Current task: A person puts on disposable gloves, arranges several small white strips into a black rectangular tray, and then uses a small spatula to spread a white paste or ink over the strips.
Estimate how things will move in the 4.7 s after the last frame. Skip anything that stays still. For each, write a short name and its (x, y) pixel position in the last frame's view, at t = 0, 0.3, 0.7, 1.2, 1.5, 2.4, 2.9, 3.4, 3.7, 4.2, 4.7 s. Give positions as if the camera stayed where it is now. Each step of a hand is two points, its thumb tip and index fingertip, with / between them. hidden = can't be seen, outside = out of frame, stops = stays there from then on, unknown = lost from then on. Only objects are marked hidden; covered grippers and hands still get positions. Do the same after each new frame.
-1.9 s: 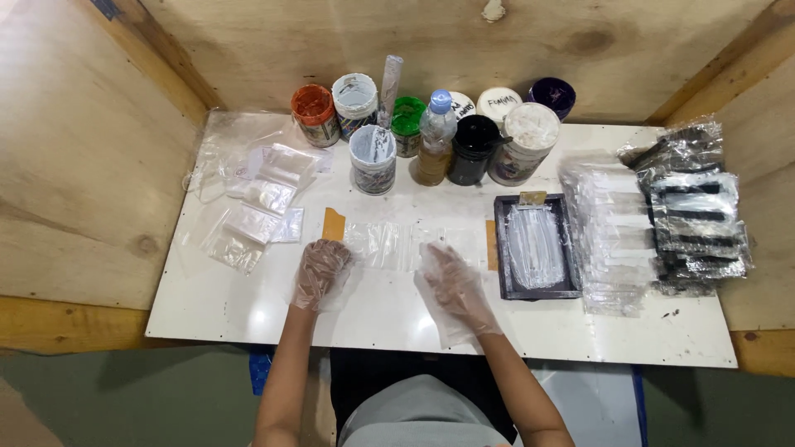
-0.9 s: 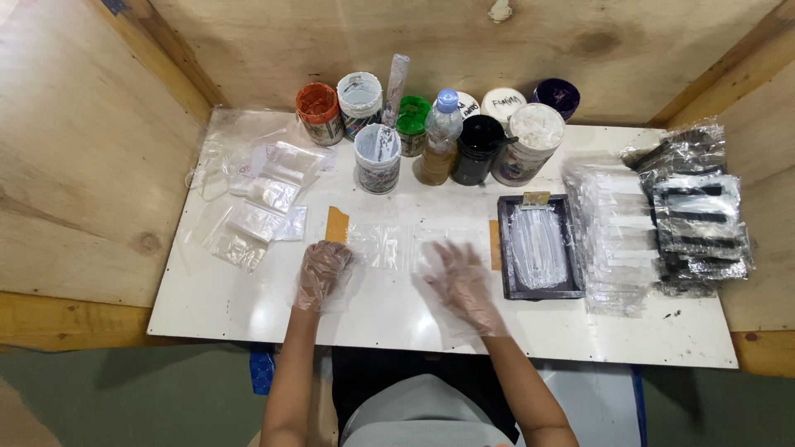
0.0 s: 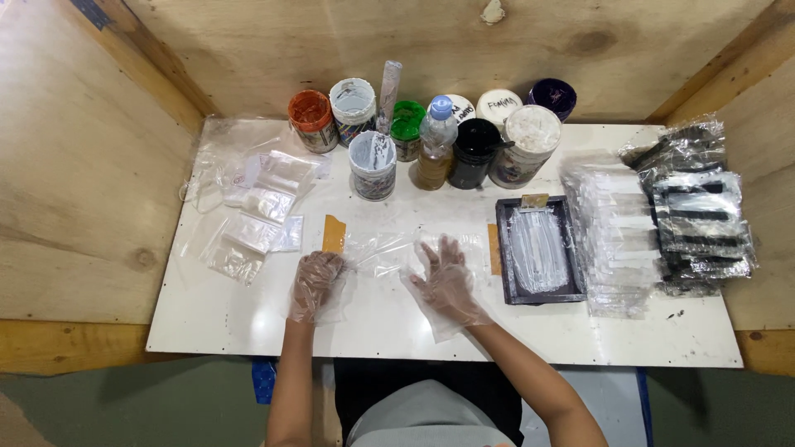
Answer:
black rectangular screen frame: (539, 250) (539, 250) (539, 250) (539, 250) (539, 250) (539, 250) (531, 251) (513, 252) (483, 252) (465, 262) (464, 260)
left hand: (347, 271)/(342, 265) (347, 273)/(342, 267) (354, 260)/(328, 246) (405, 287)/(385, 252) (396, 285)/(379, 251) (443, 275)/(427, 241) (531, 328)/(519, 283) (492, 305)/(487, 284) (468, 304)/(466, 281) (437, 309)/(437, 302) (432, 308)/(430, 296)
right hand: (408, 278)/(422, 239) (420, 282)/(431, 245) (425, 285)/(434, 248) (430, 284)/(438, 249) (437, 281)/(446, 247) (576, 260)/(594, 245) (572, 272)/(578, 255) (554, 268)/(568, 263) (518, 270)/(522, 261) (496, 274)/(504, 275) (490, 278)/(499, 269)

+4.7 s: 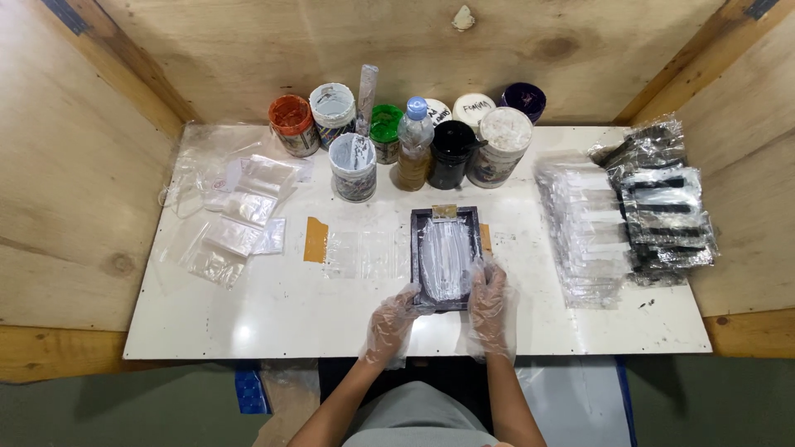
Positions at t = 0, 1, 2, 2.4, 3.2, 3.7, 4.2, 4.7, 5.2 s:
long paint-stained spatula: (365, 112) (365, 112) (362, 112) (366, 118) (367, 129) (415, 138) (450, 151) (507, 212) (511, 231)
left hand: (417, 308)/(414, 296) (389, 278)/(351, 238) (353, 237)/(330, 221) (360, 239)/(329, 217) (362, 245)/(335, 220) (360, 246)/(335, 220) stops
right hand: (472, 274)/(480, 266) (395, 220)/(402, 202) (347, 96)/(392, 49) (353, 78)/(373, 55) (352, 116)/(361, 103) (446, 106)/(472, 100) (506, 140)/(531, 141) (569, 200)/(588, 196) (564, 219)/(583, 215)

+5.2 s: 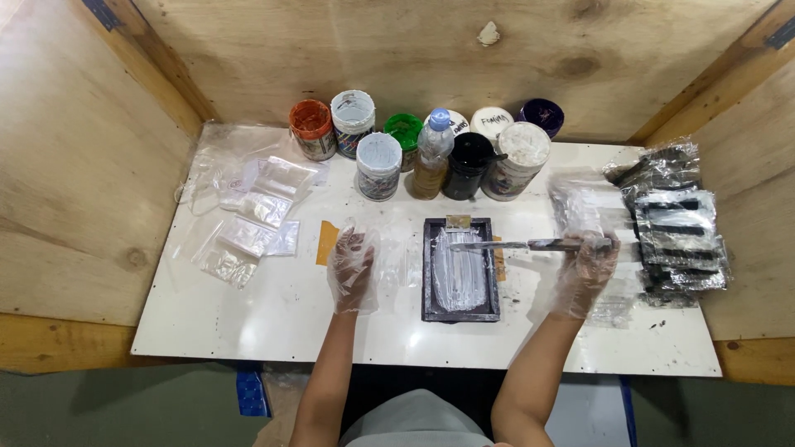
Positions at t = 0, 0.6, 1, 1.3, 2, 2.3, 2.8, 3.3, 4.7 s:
right hand: (582, 235)/(601, 232) (585, 251)/(603, 249) (590, 252)/(599, 246) (592, 256)/(607, 249) (585, 258)/(602, 254) (591, 259)/(605, 250) (584, 257)/(601, 254) (588, 255)/(594, 258) (596, 261)/(601, 256)

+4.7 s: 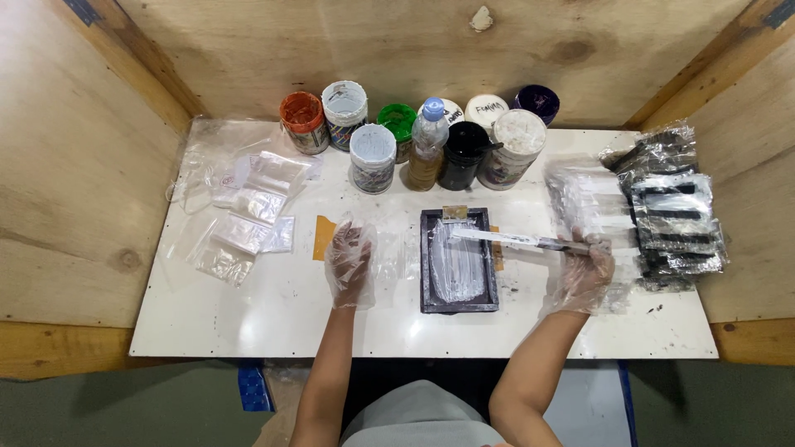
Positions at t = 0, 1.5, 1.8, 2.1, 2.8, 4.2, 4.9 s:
long paint-stained spatula: (525, 241) (399, 155) (394, 159) stops
small tan squeegee card: (455, 212) (455, 212) (455, 212) (455, 212) (452, 218) (449, 241) (452, 275)
left hand: (354, 242)/(342, 223) (377, 246)/(357, 223) (375, 247)/(353, 222) (372, 250)/(352, 225) (424, 300)/(426, 256) (403, 278)/(416, 253) (385, 241)/(421, 240)
right hand: (592, 248)/(597, 243) (387, 140)/(400, 138) (403, 155)/(411, 141) (460, 161)/(459, 159) (449, 213)/(457, 213) (455, 237)/(460, 243) (455, 269)/(466, 271)

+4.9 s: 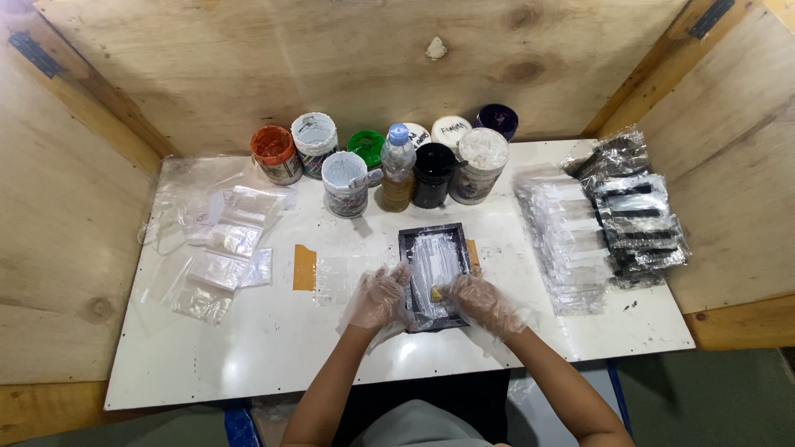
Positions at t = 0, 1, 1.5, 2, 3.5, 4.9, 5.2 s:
small tan squeegee card: (440, 293) (440, 280) (445, 289) (437, 257) (427, 227) (434, 232) (434, 232)
left hand: (371, 265)/(406, 260) (368, 273)/(403, 265) (419, 325)/(408, 272) (378, 272)/(376, 263) (385, 265)/(398, 261) (426, 329)/(408, 269) (388, 296)/(372, 264)
right hand: (442, 286)/(452, 287) (445, 273)/(444, 281) (460, 280)/(440, 281) (451, 253)/(457, 252) (434, 229)/(433, 218) (472, 261)/(501, 231) (457, 289)/(468, 277)

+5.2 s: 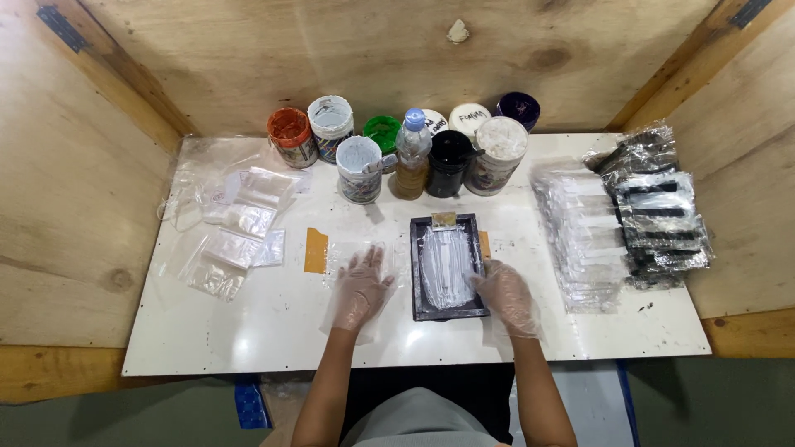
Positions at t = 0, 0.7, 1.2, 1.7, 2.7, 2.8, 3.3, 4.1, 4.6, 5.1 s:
black rectangular screen frame: (448, 267) (450, 266) (517, 252) (483, 253) (412, 261) stops
left hand: (395, 280)/(380, 248) (388, 280)/(394, 257) (390, 282)/(392, 258) (390, 279)/(373, 247) (395, 293)/(361, 258) (392, 299)/(367, 260) (386, 270)/(362, 243) (318, 251)/(324, 221) (447, 296)/(435, 266) (443, 290)/(424, 281)
right hand: (465, 278)/(477, 267) (476, 271)/(480, 269) (546, 265)/(553, 265) (512, 261)/(515, 260) (437, 271)/(445, 268) (440, 269)/(449, 265) (430, 264)/(443, 259) (357, 319)/(354, 320) (448, 232)/(452, 213) (450, 228)/(471, 205)

